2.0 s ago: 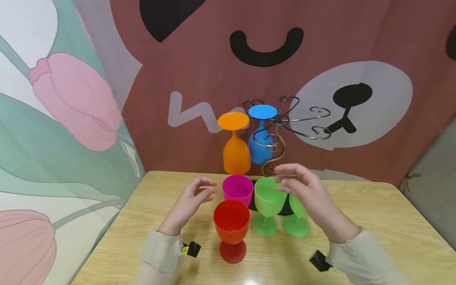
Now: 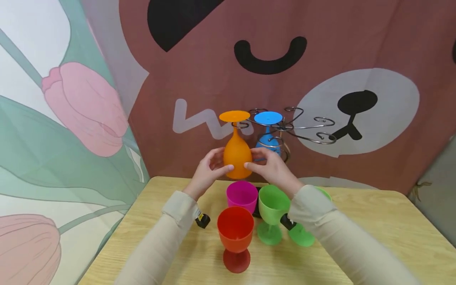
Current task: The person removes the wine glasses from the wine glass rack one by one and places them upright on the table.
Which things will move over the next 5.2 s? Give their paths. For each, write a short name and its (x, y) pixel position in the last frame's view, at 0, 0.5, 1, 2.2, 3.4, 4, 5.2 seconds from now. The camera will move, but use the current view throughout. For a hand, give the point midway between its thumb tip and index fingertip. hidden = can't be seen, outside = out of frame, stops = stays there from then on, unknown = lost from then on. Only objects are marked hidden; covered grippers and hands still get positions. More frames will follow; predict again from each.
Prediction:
orange plastic wine glass: (237, 153) (239, 151) (243, 153) (243, 163) (278, 202) (299, 215) (311, 230)
left hand: (231, 157) (233, 154) (237, 156) (236, 167) (262, 203) (279, 220) (296, 225)
right hand: (249, 158) (250, 157) (255, 159) (256, 167) (293, 210) (320, 216) (332, 217)

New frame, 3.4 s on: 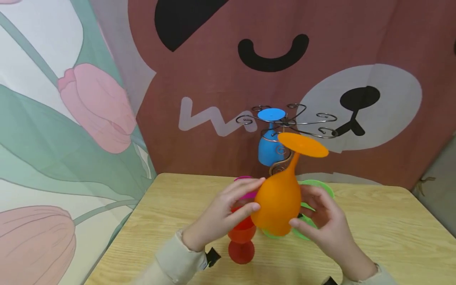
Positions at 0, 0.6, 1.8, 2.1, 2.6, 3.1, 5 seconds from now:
orange plastic wine glass: (281, 195) (300, 206) (313, 221) (319, 231) (323, 241) (321, 238) (296, 233)
left hand: (265, 196) (281, 211) (298, 216) (304, 227) (306, 233) (303, 232) (288, 230)
right hand: (295, 202) (321, 208) (333, 209) (336, 214) (334, 216) (331, 216) unknown

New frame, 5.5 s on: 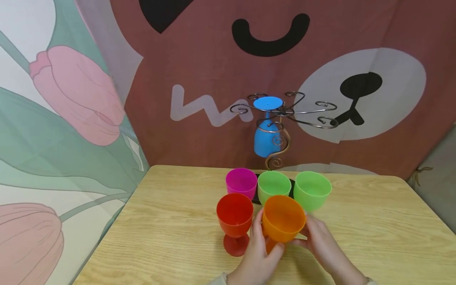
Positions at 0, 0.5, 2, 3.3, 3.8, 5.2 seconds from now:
left hand: (277, 222) (275, 224) (269, 231) (225, 162) (215, 121) (237, 113)
right hand: (296, 211) (293, 212) (293, 215) (343, 181) (342, 131) (336, 129)

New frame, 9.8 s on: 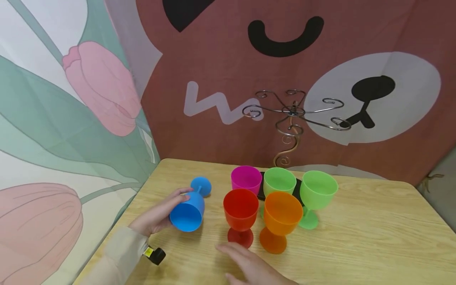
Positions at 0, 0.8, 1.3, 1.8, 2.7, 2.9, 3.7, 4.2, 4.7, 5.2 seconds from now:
blue plastic wine glass: (190, 208) (193, 237) (198, 243) (205, 254) (244, 254) (251, 255) (306, 260) (323, 249) (328, 233) (323, 219)
left hand: (192, 193) (198, 216) (200, 220) unknown
right hand: (219, 262) (209, 247) (212, 245) (217, 252) (256, 253) (263, 253) (314, 257) (334, 249) (337, 233) (332, 220)

